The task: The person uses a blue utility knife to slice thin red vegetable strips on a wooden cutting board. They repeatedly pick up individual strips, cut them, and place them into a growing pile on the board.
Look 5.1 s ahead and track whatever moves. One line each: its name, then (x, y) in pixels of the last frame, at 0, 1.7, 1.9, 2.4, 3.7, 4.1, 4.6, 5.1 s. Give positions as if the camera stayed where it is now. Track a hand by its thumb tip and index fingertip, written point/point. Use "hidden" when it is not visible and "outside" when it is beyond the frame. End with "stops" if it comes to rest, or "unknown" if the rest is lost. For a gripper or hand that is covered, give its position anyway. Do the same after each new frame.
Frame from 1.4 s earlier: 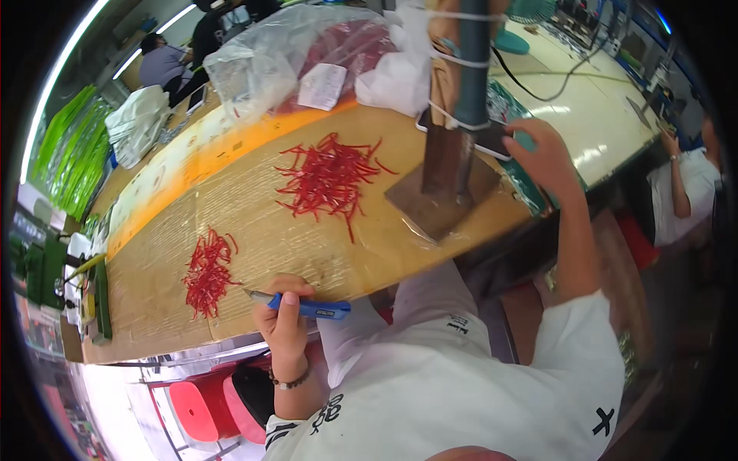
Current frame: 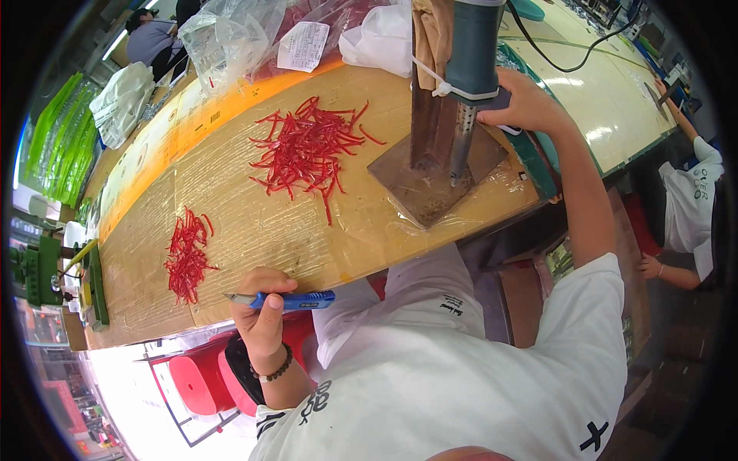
blue utility knife: (280, 302) (332, 227) (334, 228) (336, 220) (316, 250) (316, 253) (319, 252) (311, 240)
thin red strip: hidden hidden (184, 262) (222, 259) (271, 233) (271, 234) (271, 239) (270, 243)
left hand: (277, 298)/(287, 285) (212, 263)/(210, 252) (189, 253)/(187, 244) (206, 278)/(200, 271) (275, 255)/(266, 255) (275, 259)/(266, 260) stops
right hand: (483, 116)/(478, 85) (328, 261)/(313, 235) (329, 262)/(313, 235) (306, 259)/(303, 233) (337, 270)/(317, 237) (340, 272)/(312, 242) (342, 267)/(320, 241) (334, 253)/(315, 229)

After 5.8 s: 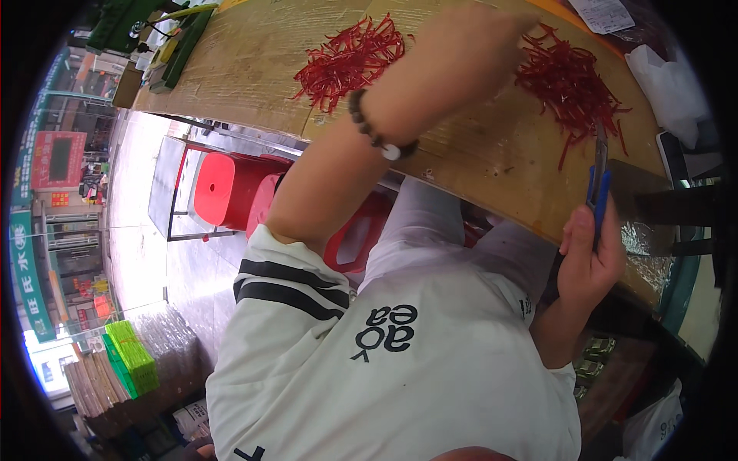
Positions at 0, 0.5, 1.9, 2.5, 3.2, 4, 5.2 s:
blue utility knife: (600, 184) (581, 193) (533, 166) (522, 161) (555, 147) (584, 180) (527, 172)
left hand: (504, 43)/(499, 33) (340, 38)/(333, 35) (485, 122)/(485, 109) (492, 133)/(486, 126) (481, 136)/(473, 128) (360, 68)/(357, 53) (484, 140)/(482, 138)
right hand: (573, 209)/(584, 182) (559, 210)/(578, 177) (536, 205)/(552, 157) (537, 203)/(533, 153) (551, 188)/(564, 147) (577, 213)/(590, 170) (531, 204)/(543, 165)

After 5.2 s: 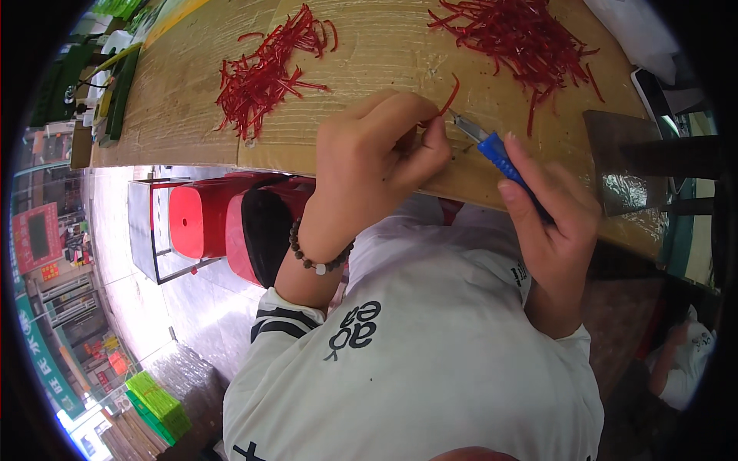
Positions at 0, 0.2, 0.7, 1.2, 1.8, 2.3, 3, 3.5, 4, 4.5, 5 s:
blue utility knife: (491, 148) (482, 157) (475, 159) (507, 159) (513, 185) (508, 175) (490, 147) (486, 148) (499, 115) (516, 149) (501, 154)
thin red strip: (452, 96) (452, 109) (439, 111) (436, 115) hidden hidden hidden hidden hidden hidden hidden
thin red strip: hidden hidden hidden hidden hidden (349, 27) (460, 91) (463, 95) (439, 90) (443, 72) (446, 54)
left hand: (432, 120)/(430, 118) (423, 133)/(421, 129) (418, 141)/(413, 141) (418, 139)/(412, 136) (270, 4)/outside (325, 36)/(324, 29) (438, 114)/(431, 111) (438, 123)/(430, 121) (424, 117)/(414, 121) (436, 27)/outside (286, 36)/(273, 37)
right hand: (503, 182)/(509, 136) (496, 189)/(498, 144) (495, 193)/(488, 148) (512, 195)/(519, 145) (512, 216)/(526, 165) (508, 207)/(524, 156) (505, 184)/(510, 138) (503, 185)/(504, 139) (511, 160)/(515, 118) (518, 183)/(532, 138) (505, 186)/(519, 143)

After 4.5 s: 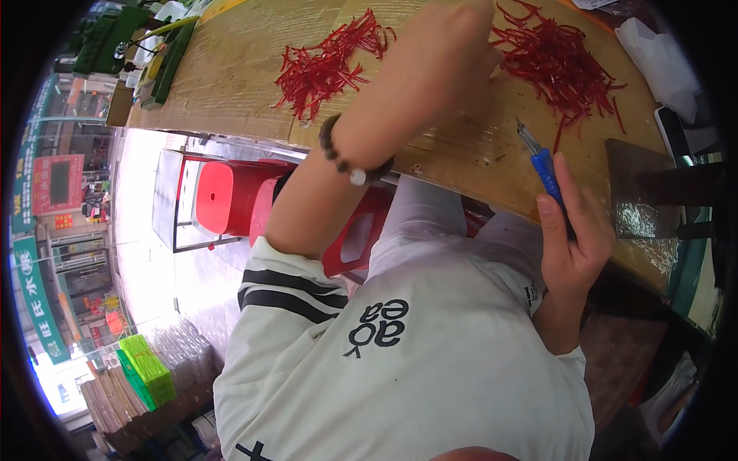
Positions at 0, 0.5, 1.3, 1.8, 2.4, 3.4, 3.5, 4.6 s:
blue utility knife: (542, 163) (529, 165) (523, 166) (522, 159) (514, 156) (566, 175) (565, 174) (540, 178)
thin red strip: (486, 88) (490, 73) (490, 73) (490, 73) (490, 73) (490, 73) (490, 73) hidden
thin red strip: hidden hidden (332, 16) (492, 112) (483, 110) (484, 105) (483, 99) (484, 73)
left hand: (484, 49)/(485, 22) (348, 35)/(335, 35) (324, 31)/(316, 27) (467, 123)/(464, 115) (466, 130)/(466, 123) (476, 118)/(471, 106) (482, 107)/(476, 95) (363, 79)/(362, 69)
right hand: (541, 194)/(556, 153) (530, 195)/(545, 157) (525, 197)/(538, 157) (529, 196)/(538, 154) (531, 191)/(531, 152) (556, 201)/(575, 160) (555, 202)/(575, 160) (536, 207)/(557, 163)

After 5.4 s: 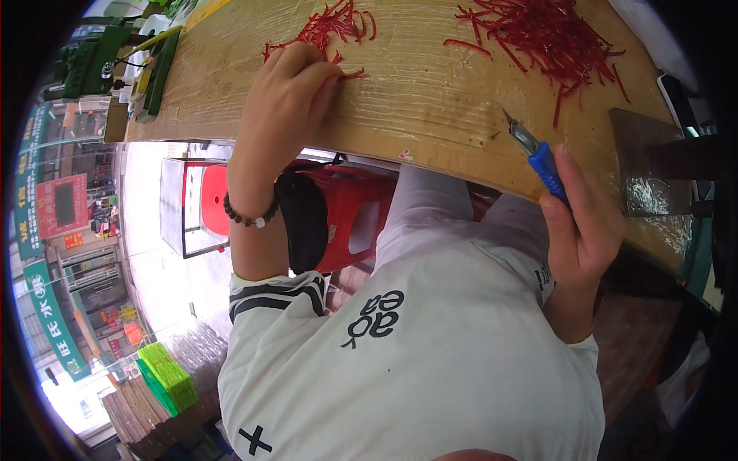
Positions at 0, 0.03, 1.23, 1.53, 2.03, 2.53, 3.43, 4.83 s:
blue utility knife: (541, 159) (541, 159) (513, 139) (510, 138) (524, 133) (536, 139) (509, 144) (505, 153)
thin red strip: (351, 75) (352, 78) (484, 90) (484, 92) (464, 64) hidden hidden hidden
left hand: (330, 82)/(335, 69) (330, 90)/(336, 75) (457, 100)/(454, 94) (454, 103)/(454, 99) (452, 80)/(445, 71) (375, 29)/(361, 24) (449, 115)/(448, 104) (370, 20)/(356, 5)
right hand: (535, 191)/(555, 140) (535, 191)/(555, 141) (529, 174)/(531, 129) (529, 174)/(526, 129) (539, 168)/(542, 123) (542, 172)/(553, 126) (529, 180)/(527, 135) (520, 188)/(521, 142)

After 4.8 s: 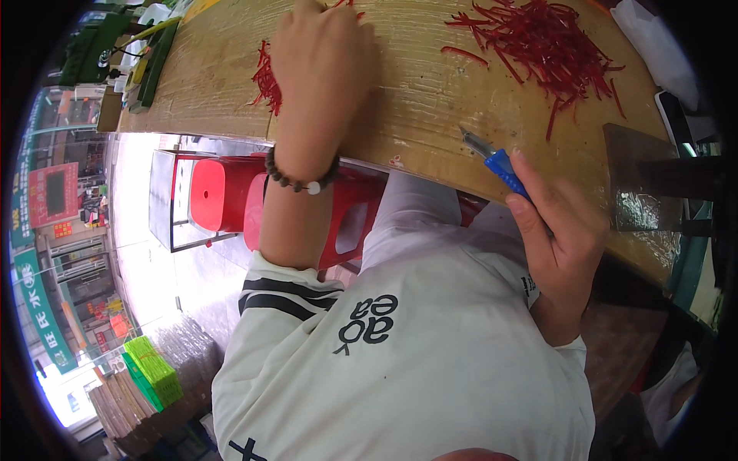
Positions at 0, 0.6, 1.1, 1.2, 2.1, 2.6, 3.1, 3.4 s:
blue utility knife: (498, 164) (497, 165) (510, 159) (510, 158) (498, 151) (501, 153) (497, 147) (510, 149)
thin red strip: hidden (390, 37) (471, 110) (471, 104) (475, 103) (473, 102) (472, 104) (461, 71)
left hand: (372, 22)/(358, 6) (374, 61)/(365, 57) (439, 117)/(437, 113) (442, 118)/(438, 115) (453, 127)/(449, 125) (450, 123)/(448, 121) (450, 126)/(447, 117) (447, 90)/(440, 78)
right hand: (510, 199)/(515, 155) (510, 200)/(514, 155) (517, 191)/(525, 148) (518, 191)/(526, 148) (513, 186)/(516, 142) (519, 187)/(520, 145) (517, 180)/(519, 138) (511, 185)/(523, 143)

